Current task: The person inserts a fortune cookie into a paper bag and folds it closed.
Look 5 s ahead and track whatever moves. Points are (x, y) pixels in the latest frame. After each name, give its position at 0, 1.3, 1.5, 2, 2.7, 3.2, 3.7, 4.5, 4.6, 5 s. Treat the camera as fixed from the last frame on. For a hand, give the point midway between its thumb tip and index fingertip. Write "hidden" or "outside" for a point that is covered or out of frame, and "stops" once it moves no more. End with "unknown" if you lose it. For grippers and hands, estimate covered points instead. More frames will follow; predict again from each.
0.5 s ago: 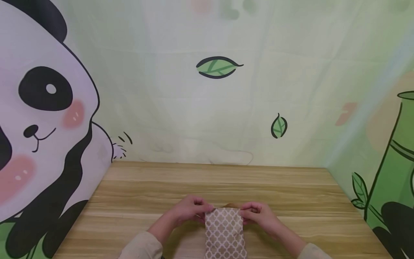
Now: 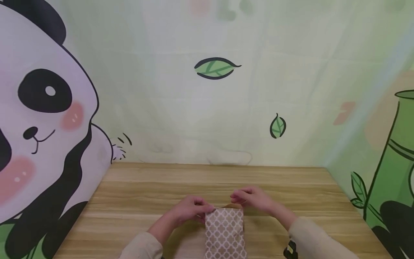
right hand: (229, 190) (218, 204) (218, 204) (218, 204) (219, 205) (219, 201) (218, 205) (221, 206) (222, 206) (227, 207)

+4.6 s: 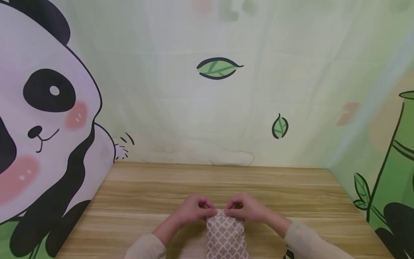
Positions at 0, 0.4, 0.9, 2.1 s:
right hand: (223, 206) (229, 207) (232, 208) unknown

